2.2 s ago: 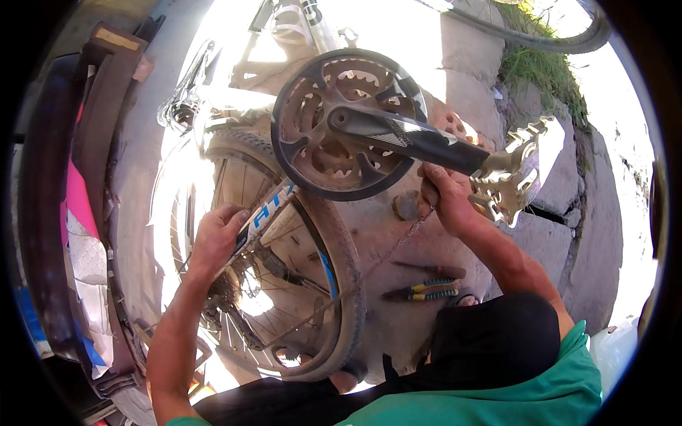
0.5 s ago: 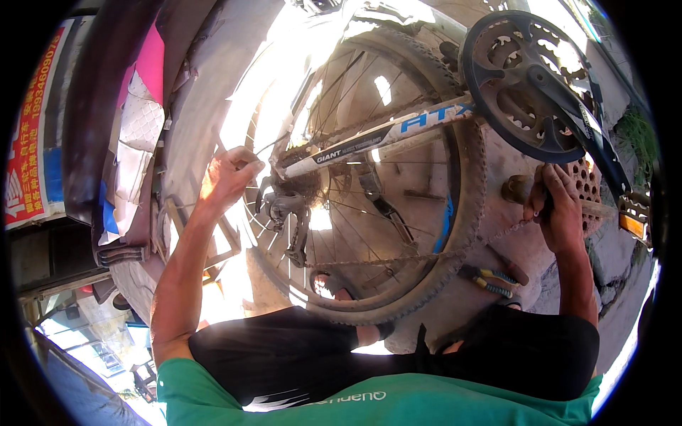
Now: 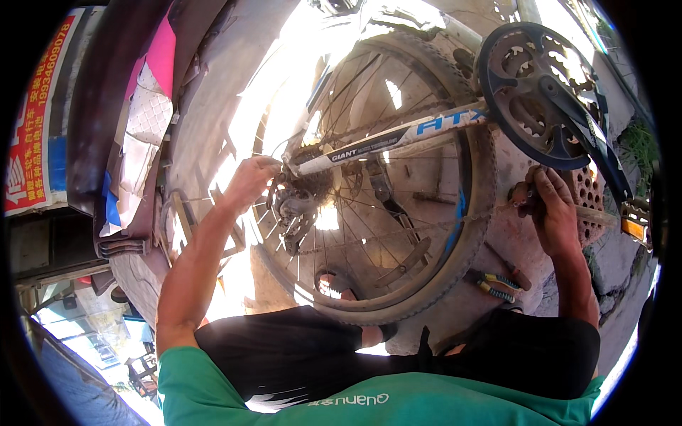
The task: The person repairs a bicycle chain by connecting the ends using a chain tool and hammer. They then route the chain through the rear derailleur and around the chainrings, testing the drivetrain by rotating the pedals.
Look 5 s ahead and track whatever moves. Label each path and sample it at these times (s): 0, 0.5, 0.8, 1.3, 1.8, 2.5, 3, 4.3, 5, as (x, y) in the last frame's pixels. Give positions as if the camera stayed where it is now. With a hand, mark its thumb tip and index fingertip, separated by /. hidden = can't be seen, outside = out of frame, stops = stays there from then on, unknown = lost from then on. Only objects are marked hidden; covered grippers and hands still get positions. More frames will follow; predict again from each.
bicycle chain: (453, 223) (448, 216) (446, 216) (462, 210) (489, 220) (482, 216) (453, 228) (460, 236) (460, 231)
left hand: (279, 166)/(283, 167) (284, 171)/(286, 178) (282, 169)/(285, 176) (279, 175)/(281, 178) (278, 173)/(279, 178) (280, 188)/(288, 182) (280, 194)/(287, 195) (280, 174)/(289, 178) (278, 176)/(286, 176)
right hand: (542, 170)/(529, 176) (536, 166)/(524, 172) (534, 165)/(522, 171) (528, 164)/(511, 174) (556, 173)/(542, 183) (583, 159)/(569, 157) (589, 158)/(576, 157) (590, 170)/(579, 173) (589, 161)/(578, 164)

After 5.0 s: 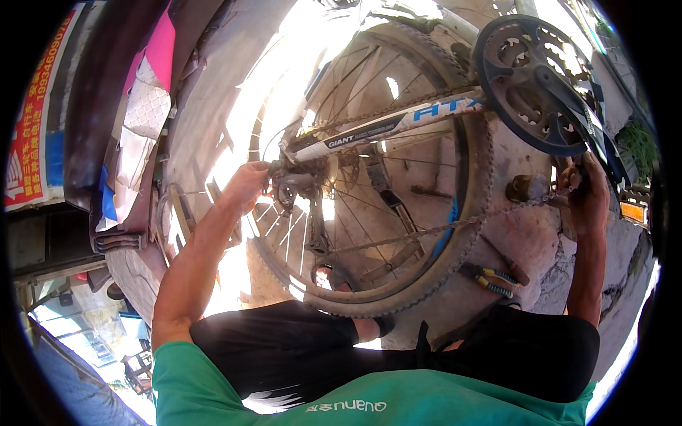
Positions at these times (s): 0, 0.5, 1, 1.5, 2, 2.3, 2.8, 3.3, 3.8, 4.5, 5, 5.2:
bicycle chain: (458, 224) (458, 225) (454, 230) (453, 226) (486, 193) (492, 182) (503, 178) (494, 167) (487, 154) (483, 152) (490, 161) (490, 172)
rear derailleur: (295, 187) (295, 188) (291, 189) (291, 186) (294, 183) (341, 205) stops
left hand: (275, 168)/(283, 168) (277, 159)/(278, 168) (274, 156)/(278, 162) (279, 154)/(280, 157) (265, 147)/(263, 157) (386, 87)/(387, 84) (438, 72)/(429, 72) (453, 60)/(447, 57) (447, 45)/(453, 37) (453, 35)/(450, 38) (465, 43)/(466, 44) (465, 44)/(468, 45)
right hand: (587, 155)/(576, 159) (585, 158)/(572, 149) (572, 168)/(560, 164) (578, 164)/(567, 167) (575, 141)/(581, 134) (588, 117)/(579, 117) (587, 106)/(577, 116) (582, 76)/(564, 84) (585, 74)/(568, 81) (578, 60)/(567, 68) (635, 183)/(622, 181) (640, 206)/(629, 203)

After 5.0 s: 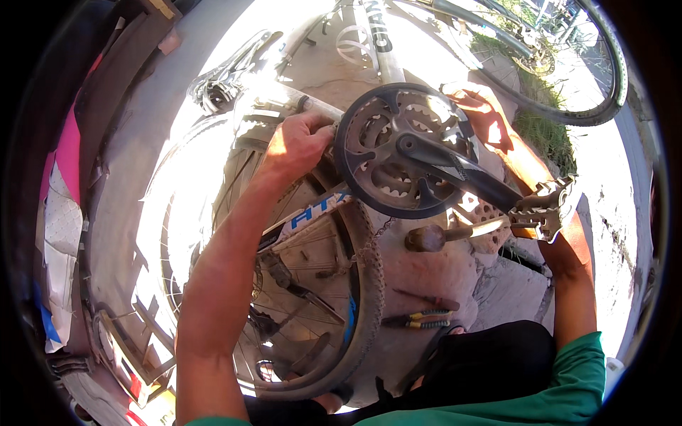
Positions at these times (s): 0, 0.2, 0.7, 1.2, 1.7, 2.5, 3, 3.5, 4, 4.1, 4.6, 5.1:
bicycle chain: (378, 233) (381, 242) (380, 261) (385, 271) (403, 272) (402, 267) (395, 273) (389, 257) (365, 231) (362, 231) (367, 236) (371, 232)
left hand: (334, 130)/(335, 128) (334, 130)/(338, 128) (332, 126)/(339, 125) (344, 131)/(353, 126) (344, 135)/(351, 131) (347, 140)/(357, 134) (347, 138)/(356, 135) (344, 131)/(350, 131) (345, 101)/(341, 128) (350, 105)/(336, 127) (345, 106)/(334, 126) (339, 103)/(334, 121)
right hand: (531, 182)/(518, 184) (544, 195)/(532, 197) (536, 176)/(525, 180) (476, 127)/(469, 136) (455, 113)/(451, 124) (444, 108)/(441, 118) (444, 108)/(440, 117) (446, 108)/(440, 116) (429, 98)/(417, 101) (427, 99)/(417, 99) (441, 103)/(430, 106) (452, 101)/(443, 115)

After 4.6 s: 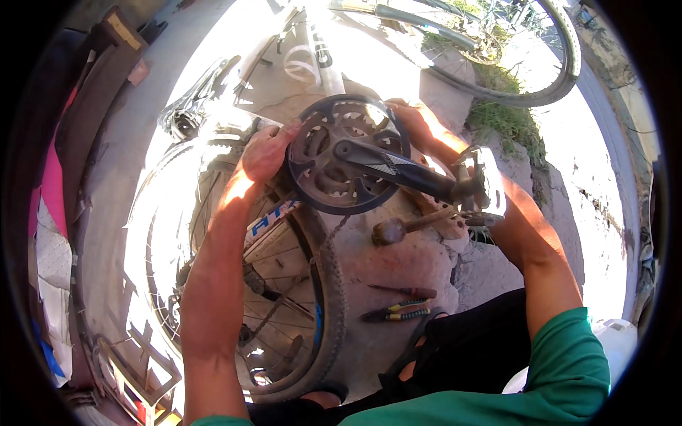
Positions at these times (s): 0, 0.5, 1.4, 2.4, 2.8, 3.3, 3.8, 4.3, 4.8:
bicycle chain: (330, 236) (333, 232) (336, 251) (340, 241) (336, 247) (339, 241) stops
left hand: (295, 121)/(290, 140) (289, 119)/(289, 135) (203, 205)/(203, 199) (238, 218)/(236, 208) (209, 173)/(199, 166) (212, 184)/(205, 172) (221, 184)/(213, 167) (220, 185)/(214, 167) (222, 193)/(219, 178)
right hand: (385, 104)/(377, 109) (392, 101)/(387, 115) (423, 92)/(416, 88) (398, 130)/(393, 119) (398, 123)/(387, 120) (402, 122)/(390, 118) (410, 115)/(397, 118) (411, 117)/(401, 113) (410, 119)/(399, 112)

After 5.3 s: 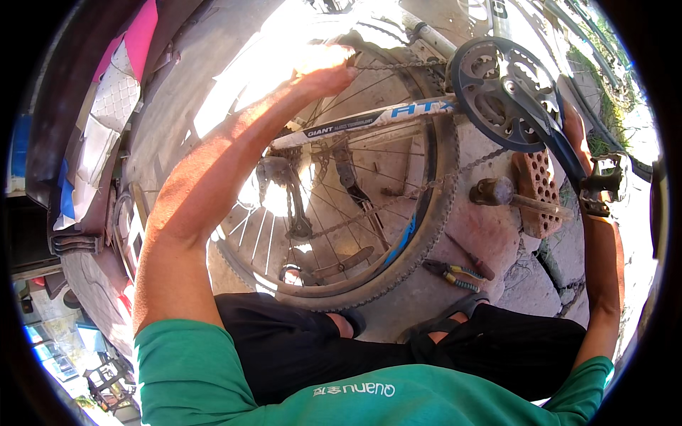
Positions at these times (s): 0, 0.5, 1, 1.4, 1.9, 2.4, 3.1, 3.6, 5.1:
bicycle chain: (448, 176) (448, 176) (442, 178) (442, 178) (441, 177) (439, 178) (441, 178) (441, 177) (427, 236)
rear derailleur: (277, 173) (277, 173) (277, 173) (277, 173) (277, 173) (277, 173) (277, 173) (277, 173) (263, 184)
left hand: (351, 75)/(346, 71) (344, 72)/(349, 65) (332, 81)/(343, 74) (343, 74)/(351, 68) (349, 76)/(345, 67) (348, 75)/(343, 75) (349, 76)/(341, 77) (347, 77)/(339, 76) (265, 229)/(270, 226)
right hand: (546, 109)/(543, 94) (547, 110)/(544, 94) (546, 107)/(541, 94) (544, 110)/(542, 92) (541, 111)/(541, 92) (543, 110)/(542, 93) (544, 108)/(543, 91) (544, 107)/(541, 91) (546, 164)/(548, 150)

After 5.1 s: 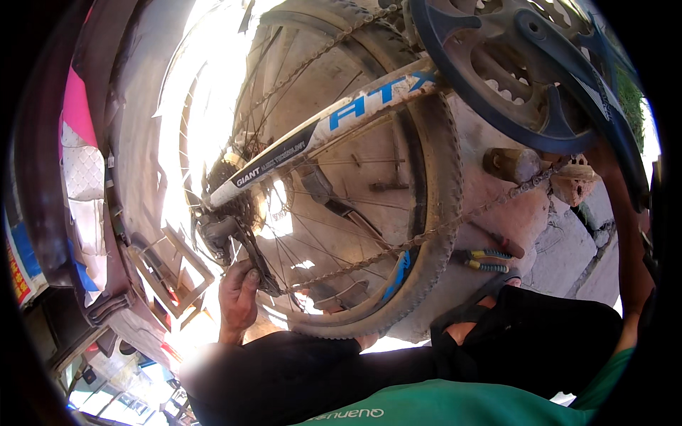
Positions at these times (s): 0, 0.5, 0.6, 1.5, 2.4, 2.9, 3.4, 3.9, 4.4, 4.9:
bicycle chain: (437, 229) (431, 257) (429, 255) (426, 254) (412, 214) (415, 210) (438, 171) (452, 173) (482, 136) (544, 173)
rear derailleur: (226, 239) (227, 246) (227, 247) (226, 244) (234, 241) (231, 242) (246, 259) stops
left hand: (253, 273)/(258, 264) (255, 279)/(261, 272) (254, 280)/(260, 272) (246, 282)/(254, 270) (237, 274)/(252, 267) (244, 274)/(252, 266) (221, 281)/(221, 270) (454, 228)/(461, 186) (502, 187)/(501, 164) (557, 227)/(548, 219)
right hand: (576, 117)/(575, 96) (570, 128)/(569, 108) (569, 127)/(568, 109) (570, 133)/(566, 123) (565, 111)/(559, 106) (578, 86)/(557, 93) (539, 79)/(518, 87) (534, 82)/(514, 84) (516, 78)/(501, 76) (531, 73)/(514, 67)

